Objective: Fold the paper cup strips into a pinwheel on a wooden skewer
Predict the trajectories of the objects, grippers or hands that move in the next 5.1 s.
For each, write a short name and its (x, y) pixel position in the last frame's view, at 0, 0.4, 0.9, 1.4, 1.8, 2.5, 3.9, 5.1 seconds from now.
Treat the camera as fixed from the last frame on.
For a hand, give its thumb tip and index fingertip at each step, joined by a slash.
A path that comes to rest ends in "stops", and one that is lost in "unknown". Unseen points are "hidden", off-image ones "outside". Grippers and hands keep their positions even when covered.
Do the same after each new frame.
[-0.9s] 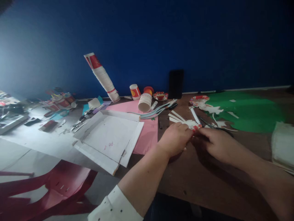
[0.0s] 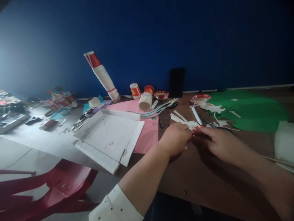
wooden skewer: (269, 158) (261, 154) (257, 152) (258, 151) (257, 151) (255, 150) (250, 147) (247, 149)

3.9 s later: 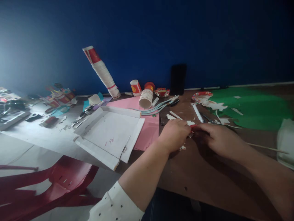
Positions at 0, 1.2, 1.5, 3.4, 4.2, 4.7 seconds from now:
wooden skewer: (253, 145) (249, 147) (247, 147) (249, 149) (264, 159) (263, 153)
left hand: (188, 132)/(186, 132) (186, 132)/(185, 133) (187, 131)/(186, 133) (183, 133)/(189, 134) (185, 128)/(190, 131) (192, 131)/(193, 132)
right hand: (194, 131)/(189, 130) (195, 135)/(194, 137) (194, 133)/(194, 137) (194, 141)/(190, 143) (196, 133)/(192, 134) (199, 129)/(192, 128)

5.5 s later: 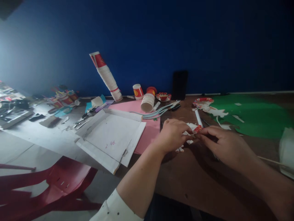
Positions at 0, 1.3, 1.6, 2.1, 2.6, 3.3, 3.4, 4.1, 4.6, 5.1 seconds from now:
red and white paper cup cut into strips: (193, 128) (191, 127) (190, 127) (190, 127) (189, 128) stops
wooden skewer: (262, 158) (267, 166) (250, 156) (246, 152) (246, 150) (246, 153) (246, 152) (245, 150) stops
left hand: (194, 136)/(191, 134) (189, 136)/(187, 137) (190, 136)/(187, 136) (188, 136)/(186, 137) (189, 137)/(188, 137) (188, 140)/(187, 139) (188, 141)/(186, 140) (189, 142)/(186, 141) (189, 139)/(186, 142) (187, 137)/(186, 140)
right hand: (199, 133)/(196, 136) (194, 138)/(192, 139) (191, 138)/(191, 139) (191, 140)/(191, 140) (192, 140)/(195, 140) (193, 140)/(196, 141) (192, 140)/(195, 141) (196, 141)/(195, 144) (190, 141)/(192, 140) (192, 140)/(196, 143)

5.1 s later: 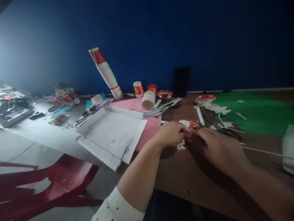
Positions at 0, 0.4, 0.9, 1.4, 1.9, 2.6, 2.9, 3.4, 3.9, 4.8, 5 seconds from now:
wooden skewer: (247, 148) (245, 147) (247, 150) (246, 152) (246, 150) (243, 150) (245, 148) (246, 147) (245, 147) (250, 140) (249, 134)
left hand: (189, 135)/(188, 137) (188, 134)/(188, 137) (190, 135)/(188, 137) (192, 138)/(188, 141) (191, 138)/(187, 140) (188, 140)/(187, 143) (190, 139)/(187, 142) (188, 137)/(186, 140) (187, 136)/(186, 140) (186, 130)/(191, 130) (192, 127)/(189, 124)
right hand: (194, 137)/(198, 140) (193, 138)/(197, 140) (192, 137)/(193, 136) (190, 138)/(193, 138) (193, 137)/(192, 137) (190, 140)/(191, 138) (192, 138)/(191, 137) (192, 138)/(194, 140) (192, 138)/(191, 139) (195, 129)/(193, 132) (194, 122)/(192, 127)

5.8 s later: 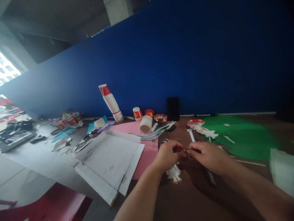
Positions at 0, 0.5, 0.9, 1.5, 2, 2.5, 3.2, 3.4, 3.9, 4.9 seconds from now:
wooden skewer: (241, 161) (247, 165) (240, 164) (235, 161) (235, 161) (237, 163) (236, 163) (237, 163) (236, 164) (234, 160)
left hand: (187, 157)/(184, 150) (185, 156)/(186, 151) (183, 155)/(186, 155) (183, 156)/(184, 158) (182, 155)/(186, 157) (185, 156)/(185, 156) (184, 154)/(183, 156) stops
right hand: (187, 150)/(190, 157) (188, 151)/(194, 160) (188, 152)/(190, 160) (189, 155)/(186, 158) (189, 154)/(188, 158) (190, 153)/(190, 158) (189, 154)/(190, 159) (191, 155)/(192, 160) (188, 156)/(192, 160) (190, 152)/(189, 157)

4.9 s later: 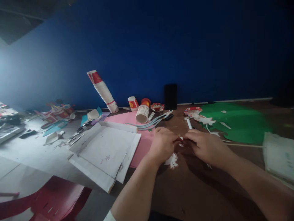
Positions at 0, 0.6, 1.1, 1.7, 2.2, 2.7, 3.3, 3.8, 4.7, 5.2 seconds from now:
right hand: (187, 139)/(186, 144) (186, 139)/(186, 144) (183, 143)/(183, 144) (186, 140)/(185, 143) (186, 139)/(186, 143) (185, 140)/(188, 145) (186, 141)/(183, 141) (188, 141)/(184, 143) (181, 144)/(183, 144) (182, 142)/(183, 143)

